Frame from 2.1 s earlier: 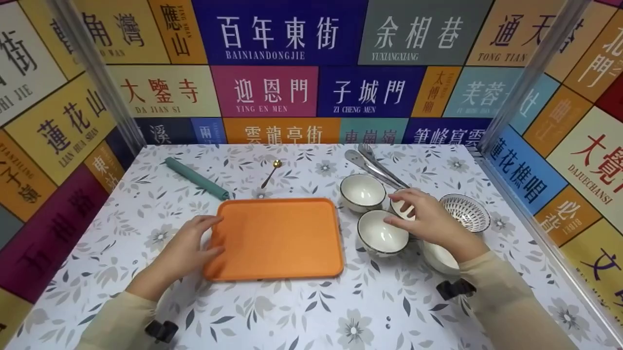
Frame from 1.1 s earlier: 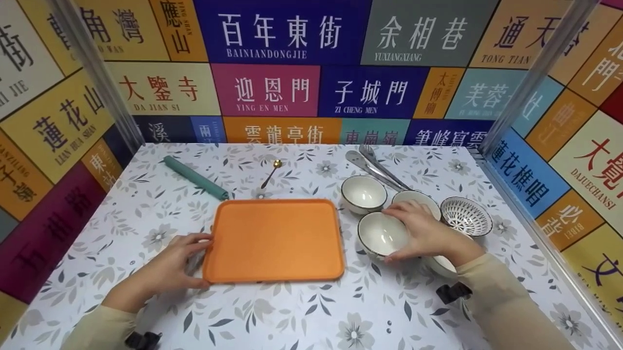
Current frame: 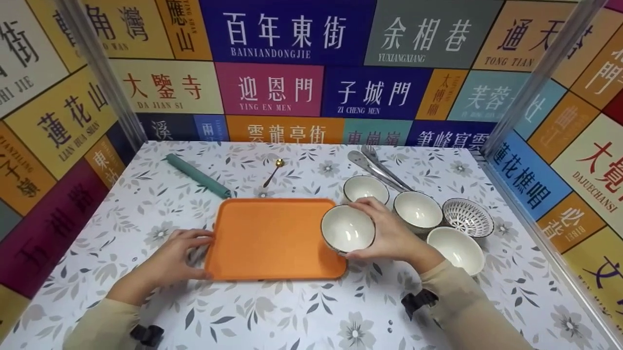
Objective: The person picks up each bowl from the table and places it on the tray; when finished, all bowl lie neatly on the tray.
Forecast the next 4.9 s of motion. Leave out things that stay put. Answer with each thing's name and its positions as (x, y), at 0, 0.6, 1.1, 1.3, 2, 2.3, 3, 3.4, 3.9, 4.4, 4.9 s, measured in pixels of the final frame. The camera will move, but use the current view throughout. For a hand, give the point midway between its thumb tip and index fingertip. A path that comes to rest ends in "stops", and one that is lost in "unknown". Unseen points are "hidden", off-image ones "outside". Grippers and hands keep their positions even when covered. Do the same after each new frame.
white bowl with dark rim: (348, 229) (291, 218) (257, 210) (246, 207) (233, 204) stops
right hand: (353, 225) (299, 212) (264, 205) (254, 202) (245, 198) (265, 201) (326, 222) (362, 229) (405, 231) (445, 237) (464, 246)

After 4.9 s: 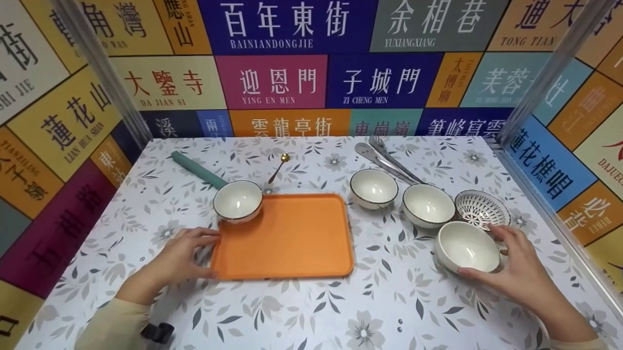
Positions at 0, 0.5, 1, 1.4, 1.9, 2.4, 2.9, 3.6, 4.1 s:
plain cream bowl: (468, 249) (469, 248) (467, 247) (446, 248) (379, 243) (305, 243) (255, 247) (239, 250) (239, 251)
right hand: (479, 242) (479, 248) (478, 245) (457, 245) (391, 241) (318, 238) (269, 241) (254, 243) (264, 239)

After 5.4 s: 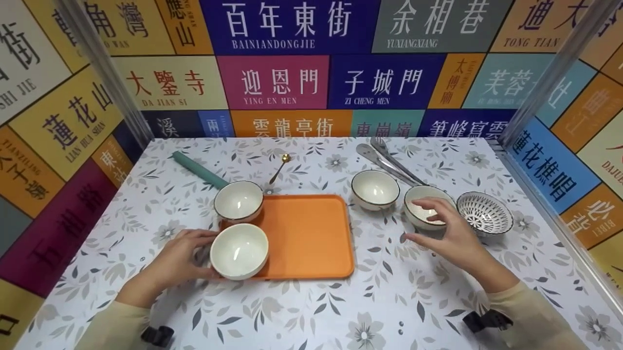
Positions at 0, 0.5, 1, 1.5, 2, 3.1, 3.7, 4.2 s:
black-and-white patterned bowl: (484, 214) (484, 214) (484, 215) (484, 214) (487, 209) (463, 200) (426, 208) (381, 217)
right hand: (415, 214) (464, 210) (496, 210) (494, 210) (498, 206) (473, 198) (436, 206) (394, 216)

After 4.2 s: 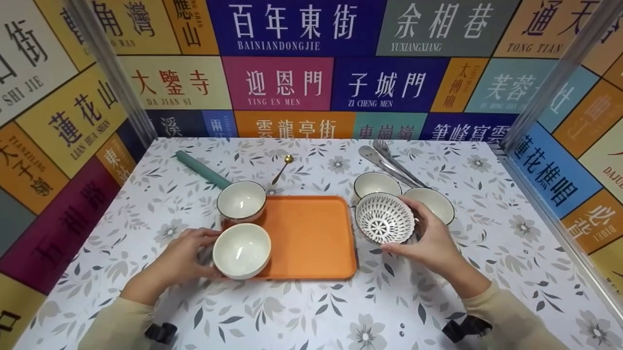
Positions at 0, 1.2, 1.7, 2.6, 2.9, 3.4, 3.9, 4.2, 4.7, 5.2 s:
black-and-white patterned bowl: (385, 219) (290, 219) stops
white bowl with dark rim: (428, 208) (428, 208) (428, 208) (428, 208) (428, 208) (428, 209) (428, 210) (427, 213) (403, 221) (358, 245)
right hand: (397, 217) (301, 214) (306, 216) (399, 207) (425, 203) (441, 203) (439, 204) (438, 208) (414, 219) (370, 240)

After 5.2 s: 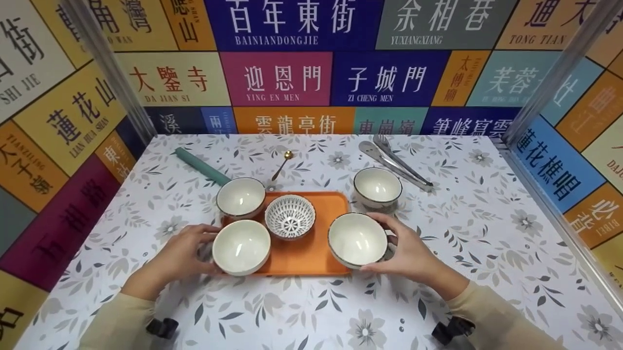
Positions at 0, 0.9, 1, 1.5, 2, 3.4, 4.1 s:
white bowl with dark rim: (357, 241) (334, 248) stops
white bowl with dark rim: (378, 187) (378, 187) (378, 187) (378, 187) (377, 187) (366, 190) (340, 196)
right hand: (369, 236) (346, 244) (347, 242) (382, 202) (394, 187) (378, 186) (352, 190)

